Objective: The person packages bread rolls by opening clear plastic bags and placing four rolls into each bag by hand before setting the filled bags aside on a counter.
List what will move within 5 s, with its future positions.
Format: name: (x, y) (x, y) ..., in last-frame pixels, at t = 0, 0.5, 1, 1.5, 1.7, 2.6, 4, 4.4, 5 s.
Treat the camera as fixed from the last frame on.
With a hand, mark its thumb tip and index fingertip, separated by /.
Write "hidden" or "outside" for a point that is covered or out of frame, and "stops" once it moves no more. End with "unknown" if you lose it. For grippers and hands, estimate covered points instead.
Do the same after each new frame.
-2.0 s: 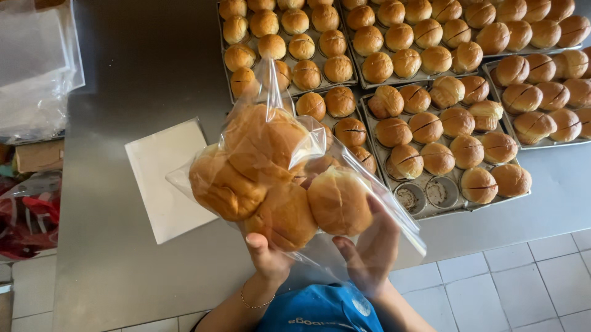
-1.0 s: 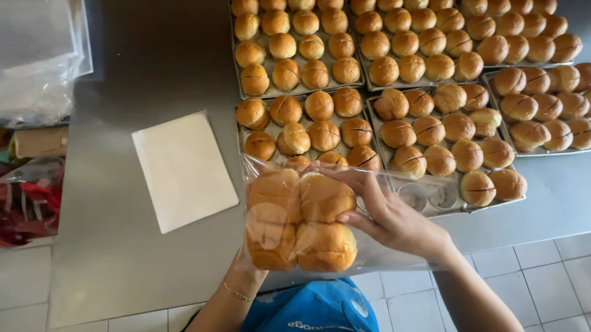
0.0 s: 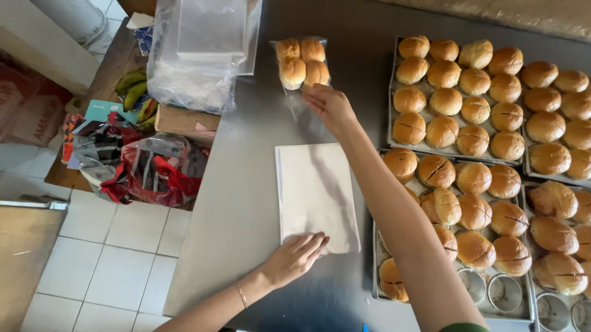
clear plastic bag: hidden (318, 192) (357, 226) (445, 309) (448, 285) (450, 244) (374, 229) (411, 244) (533, 330)
bread roll: (438, 283) (438, 283) (438, 283) (438, 283) (438, 283) (438, 283) (439, 284) (496, 308) (489, 290)
left hand: (313, 255)/(328, 245) (321, 240)/(324, 241) (367, 271)/(358, 274) (418, 290)/(390, 257) (410, 298)/(403, 302) (500, 318)/(488, 324) (331, 233)/(349, 224) (359, 248)/(383, 229) outside/(484, 295)
right hand: (313, 94)/(312, 92) (339, 287)/(331, 274) (349, 286)/(345, 267) (505, 320)/(491, 320) (512, 290)/(513, 290) (494, 329)/(482, 318) (431, 313)/(448, 273) (471, 329)/(509, 295) (460, 306)/(524, 273)

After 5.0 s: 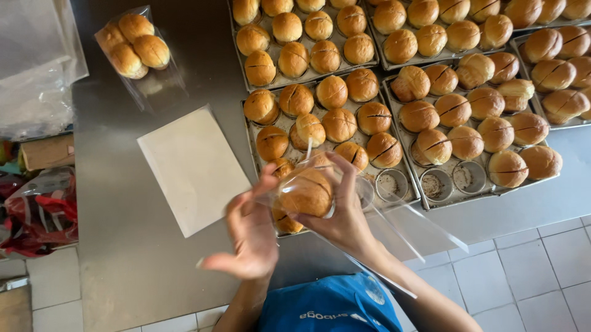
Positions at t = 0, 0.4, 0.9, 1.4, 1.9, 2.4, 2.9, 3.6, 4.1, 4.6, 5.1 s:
clear plastic bag: (342, 212) (335, 217) (344, 203) (300, 178) (291, 171) (297, 164) (321, 216) (332, 245) (336, 243) (332, 245) (327, 249)
bread roll: (306, 194) (302, 188) (304, 169) (266, 165) (258, 158) (268, 147) (314, 185) (313, 231) (315, 233) (314, 233) (309, 238)
bread roll: (508, 170) (508, 170) (508, 170) (510, 170) (520, 178) (518, 181) (381, 159) (346, 180) (342, 181) (343, 183) (338, 184)
left hand: (208, 277)/(253, 200) (298, 187)/(275, 158) (321, 178)/(282, 144) (273, 161)/(243, 148) (262, 153)/(238, 142) (272, 142)/(251, 132) (319, 224)/(327, 133) (316, 263)/(329, 201) (326, 263)/(332, 200) (318, 262)/(331, 199) (311, 268)/(325, 206)
right hand: (290, 218)/(328, 165) (296, 213)/(321, 172) (324, 220)/(334, 174) (508, 191)/(514, 157) (507, 194)/(523, 171) (500, 203)/(524, 168) (362, 185)/(396, 136) (359, 210)/(356, 168) (357, 208)/(354, 167) (369, 204)/(360, 168) (357, 209)/(354, 169)

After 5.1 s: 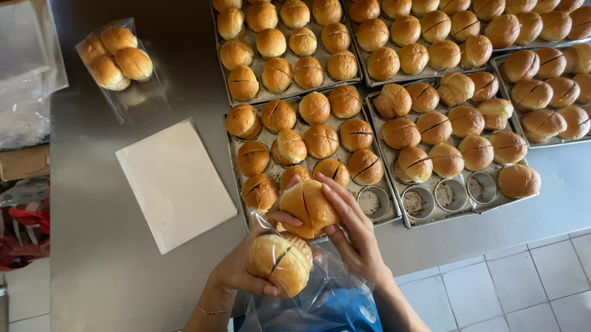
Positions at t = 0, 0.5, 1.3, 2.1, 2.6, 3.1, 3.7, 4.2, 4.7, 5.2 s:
clear plastic bag: (295, 277) (282, 227) (296, 187) (323, 213) (418, 250) (462, 250) (384, 182) (382, 176) (377, 196) (290, 193)
bread roll: (279, 264) (261, 189) (249, 193) (273, 233) (369, 265) (428, 267) (371, 206) (368, 200) (343, 201) (248, 184)
bread roll: (308, 208) (313, 160) (307, 192) (329, 208) (399, 244) (436, 224) (368, 170) (366, 162) (358, 162) (286, 155)
bread roll: (519, 181) (519, 181) (519, 181) (519, 181) (519, 181) (519, 181) (519, 181) (535, 183) (396, 206) (285, 218)
left hand: (276, 298)/(297, 230) (251, 193)/(269, 164) (257, 195)/(237, 178) (178, 256)/(242, 180) (408, 306)/(355, 182) (462, 278)/(415, 179) (373, 201)/(342, 153) (368, 196)/(333, 147) (335, 189)/(328, 130) (242, 195)/(241, 174)
right hand: (328, 235)/(325, 193) (302, 179)/(319, 148) (293, 223)/(322, 180) (332, 248)/(353, 196) (405, 287)/(411, 215) (442, 259)/(447, 211) (518, 184)/(577, 185) (515, 187)/(563, 179) (399, 246)/(402, 183) (278, 243)/(294, 199)

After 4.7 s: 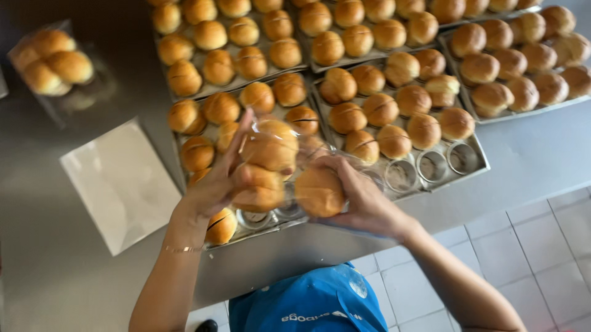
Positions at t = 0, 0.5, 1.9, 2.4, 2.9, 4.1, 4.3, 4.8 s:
clear plastic bag: (291, 180) (232, 176) (112, 171) (140, 190) (175, 191) (157, 237) (91, 198) (10, 27)
bread roll: (257, 188) (165, 179) outside (42, 229) (53, 229) (65, 246) outside hidden
bread roll: (270, 148) (201, 146) outside (54, 172) (81, 168) (103, 224) outside hidden
bread roll: (319, 190) (200, 210) (71, 203) (123, 227) (136, 236) (87, 282) outside hidden
bread roll: (219, 226) hidden (203, 222) (136, 214) (159, 213) (117, 263) (17, 216) hidden
left hand: (235, 175)/(245, 117) (149, 189)/(165, 169) (27, 207)/(2, 201) (97, 240)/(77, 220) (122, 260)/(107, 226) (46, 257)/(81, 224) (11, 212)/(34, 193) (160, 252)/(146, 226)
right hand: (317, 229)/(318, 165) (192, 235)/(201, 189) (196, 247)/(205, 203) (120, 263)/(166, 190) (167, 253)/(183, 210) (60, 231)/(74, 226) outside outside

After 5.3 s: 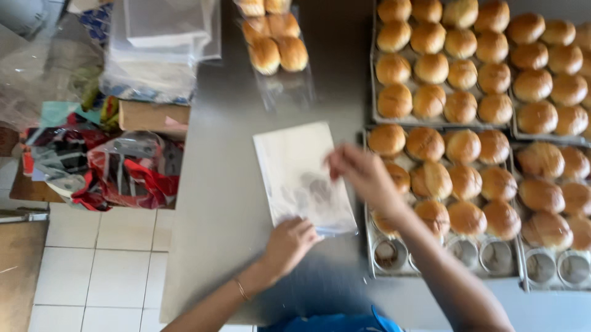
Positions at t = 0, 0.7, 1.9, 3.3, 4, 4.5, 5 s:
clear plastic bag: (305, 183) (357, 273) (371, 241) (440, 265) (459, 285) (428, 252) (460, 213)
bread roll: (547, 231) (547, 231) (547, 231) (547, 231) (547, 231) (549, 240) outside
left hand: (321, 241)/(311, 242) outside (450, 286)/(446, 294) (492, 313)/(443, 277) outside/(480, 319) (450, 298)/(440, 273) (455, 255)/(463, 233)
right hand: (334, 167)/(324, 168) outside/(404, 280) (449, 283)/(427, 270) (582, 255)/outside (563, 276)/(581, 245) (541, 267)/(567, 232) (588, 280)/outside

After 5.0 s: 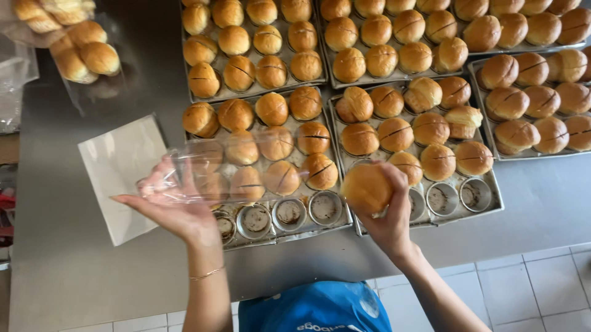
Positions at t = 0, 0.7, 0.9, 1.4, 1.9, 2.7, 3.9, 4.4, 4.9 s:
clear plastic bag: (222, 171) (209, 174) (283, 202) (336, 187) (311, 205) (189, 172) (282, 175) (268, 184) (311, 203)
bread roll: (367, 188) (303, 181) (270, 200) (305, 171) (286, 193) (158, 177) (242, 187) (219, 201) (252, 227)
bread roll: (319, 172) (319, 172) (319, 172) (319, 172) (319, 172) (319, 172) (311, 180) (285, 184) (306, 201)
left hand: (120, 209)/(161, 187) (97, 213)/(147, 184) (162, 235)/(225, 195) (172, 267)/(201, 205) (281, 197)/(261, 167) (152, 174)/(131, 169) (243, 187)/(198, 172) (235, 219)/(187, 180) (268, 269)/(255, 162)
right hand: (343, 207)/(370, 171) (304, 221)/(292, 161) (269, 244)/(271, 181) (284, 200)/(335, 143) (284, 217)/(303, 175) (331, 202)/(322, 173) (285, 213)/(336, 170) (283, 232)/(317, 175) (314, 244)/(329, 184)

